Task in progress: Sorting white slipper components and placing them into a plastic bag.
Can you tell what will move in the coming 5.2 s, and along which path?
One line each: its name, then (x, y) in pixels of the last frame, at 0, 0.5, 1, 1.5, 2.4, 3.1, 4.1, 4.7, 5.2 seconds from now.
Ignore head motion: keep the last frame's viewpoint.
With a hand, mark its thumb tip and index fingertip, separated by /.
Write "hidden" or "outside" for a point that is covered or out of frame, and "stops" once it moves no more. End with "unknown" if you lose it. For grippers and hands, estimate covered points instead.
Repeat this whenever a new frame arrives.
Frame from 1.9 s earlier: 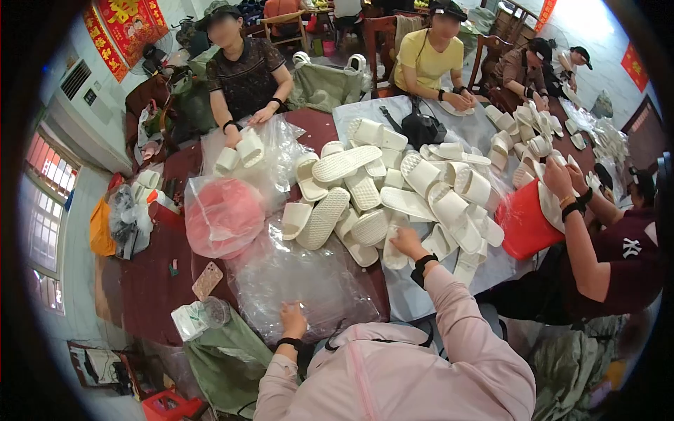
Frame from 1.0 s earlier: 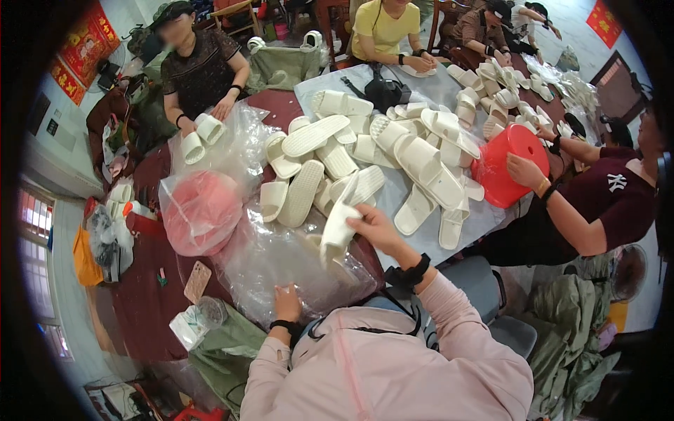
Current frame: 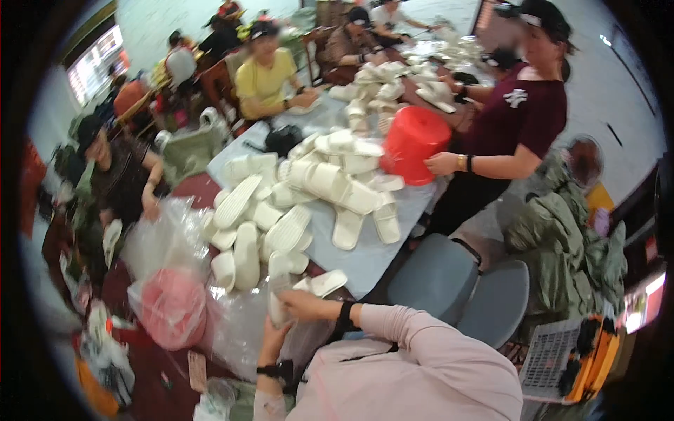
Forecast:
white slipper: (279, 286) (279, 301) (264, 304) (260, 318) (264, 315) (279, 319) (279, 319) (290, 315) (284, 303)
white slipper: (321, 284) (318, 288) (303, 273) (286, 285) (306, 312) (324, 299) (301, 285) (286, 282) (293, 296)
left hand: (286, 321)/(279, 311) (285, 325)/(280, 320) (268, 329)/(261, 328) (248, 329)/(240, 326) (249, 311)/(246, 306) (260, 294)/(257, 283) unknown
right hand: (285, 306)/(281, 300) (314, 286)/(315, 280) (295, 283)/(300, 280) (277, 297)/(281, 290) (288, 320)/(282, 312) (309, 310)/(303, 308) (307, 293)/(302, 288) (304, 297)/(301, 291) (300, 308)/(299, 301)

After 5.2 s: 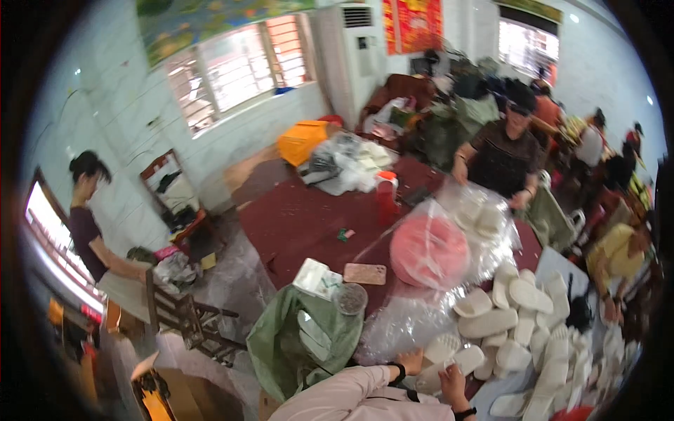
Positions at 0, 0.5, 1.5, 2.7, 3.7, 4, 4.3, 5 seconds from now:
white slipper: (437, 353) (440, 334) (444, 346) (437, 365) (448, 317) (438, 336) (432, 350) (459, 366)
white slipper: (455, 367) (454, 359) (476, 371) (453, 351) (465, 356) (460, 357) (452, 370) (469, 364)
left hand: (421, 367)/(418, 348) (429, 346)/(431, 341) (432, 341)/(430, 340) (439, 341)/(443, 338) (433, 319)/(434, 319) (428, 334)/(429, 334) (410, 356)/(414, 351) (396, 368)/(401, 365)
right hand: (440, 373)/(448, 371) (449, 375)/(454, 371) (461, 383)/(463, 384) (461, 363)/(471, 347) (465, 372)/(472, 357) (459, 366)/(467, 355) (451, 373)/(463, 365) (459, 378)/(461, 370)

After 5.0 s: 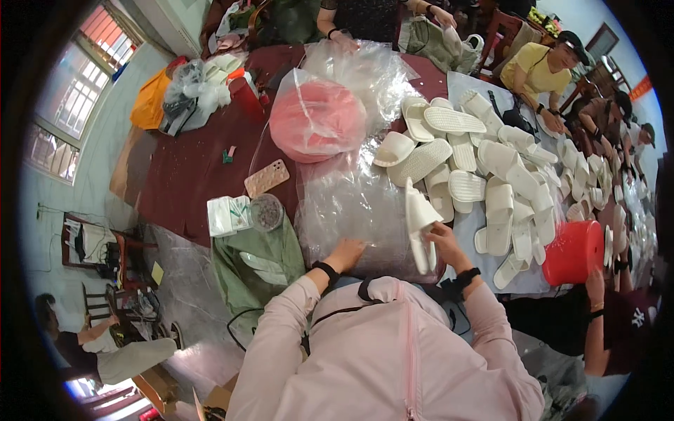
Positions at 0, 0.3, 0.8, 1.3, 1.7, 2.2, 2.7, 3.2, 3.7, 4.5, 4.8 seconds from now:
white slipper: (417, 225) (405, 270) (387, 266) (389, 242) (392, 242) (401, 246) (371, 262) (376, 262) (386, 249) (383, 231) (411, 224)
white slipper: (427, 219) (418, 267) (397, 260) (400, 237) (403, 235) (408, 239) (388, 239) (400, 239) (416, 237) (422, 228) (450, 227)
clear plastic bag: (356, 216) (358, 220) (326, 218) (340, 235) (343, 230) (353, 245) (366, 212) (411, 218) (438, 220) (536, 245) (580, 247)
left hand: (359, 256)/(362, 250) (362, 243)/(370, 233) (360, 231)/(358, 230) (363, 237)/(365, 227) (354, 238)/(351, 230) (362, 231)/(362, 227) (347, 216)/(350, 214) (367, 237)/(373, 219) (381, 248)/(382, 228) (416, 255)/(430, 237) (435, 275)/(455, 264)
right hand: (425, 238)/(422, 228) (423, 272)/(412, 266) (406, 269)/(398, 267) (427, 242)/(419, 237) (424, 238)/(421, 235) (425, 245)/(421, 244) (386, 266)/(379, 252) (380, 263)/(379, 246) (395, 253)/(396, 244) (393, 256)/(395, 237) (414, 260)/(421, 242)

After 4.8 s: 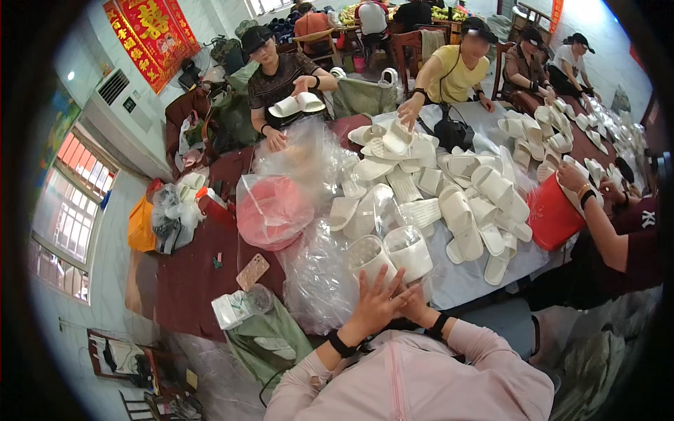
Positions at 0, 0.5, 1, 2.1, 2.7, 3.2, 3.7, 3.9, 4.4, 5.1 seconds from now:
white slipper: (372, 267) (383, 263) (375, 277) (370, 297) (352, 291) (350, 290) (340, 290) (332, 298) (248, 349) (263, 358)
white slipper: (409, 256) (418, 251) (410, 260) (397, 278) (378, 272) (371, 286) (376, 279) (372, 281) (298, 321) (286, 352)
clear plastic bag: (381, 240) (398, 262) (384, 267) (359, 278) (357, 281) (361, 290) (366, 283) (358, 287) (284, 330) (273, 353)
left hand: (403, 302)/(416, 286) (405, 300)/(419, 283) (370, 280)/(368, 258) (338, 278)/(320, 272) (350, 282)/(345, 280) (361, 284)/(358, 276) (343, 285)/(350, 285) (335, 293)/(343, 294) (247, 354)/(257, 349) (249, 358)/(254, 359)
right hand: (389, 296)/(386, 279) (397, 291)/(394, 275) (396, 290)/(392, 277) (384, 300)/(381, 289) (371, 291)/(367, 281) (381, 284)/(371, 270) (407, 272)/(402, 256) (406, 261)/(418, 237) (339, 305)/(335, 297) (295, 348)/(304, 345)

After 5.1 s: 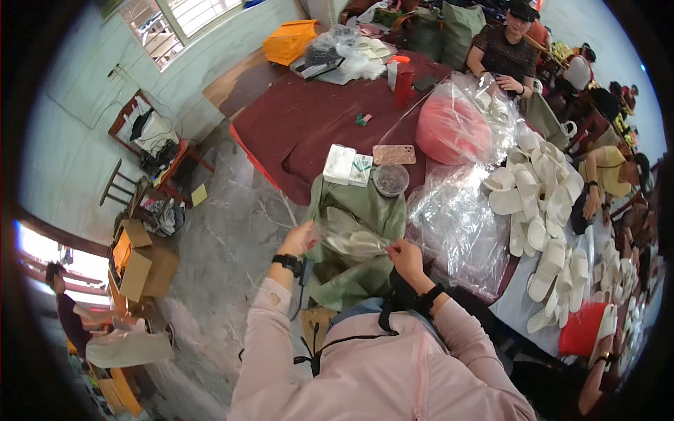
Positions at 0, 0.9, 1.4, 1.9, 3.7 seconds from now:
white slipper: (343, 234) (343, 260) (329, 258) (329, 258) hidden
white slipper: (363, 245) (359, 269) (341, 271) (341, 271) hidden
clear plastic bag: (352, 237) (353, 264) (335, 263) (335, 263) hidden
green woven sack: (356, 247) (344, 251) (329, 245) (334, 240) (329, 239)
left hand: (313, 224)/(314, 227) (307, 283)/(303, 285) (279, 273)/(284, 275) (271, 262)/(271, 264) (355, 194)/(340, 176)
right hand: (386, 248)/(393, 251) (394, 253)/(393, 256) (374, 293)/(362, 273) (387, 279)/(386, 277) (416, 248)/(412, 229)

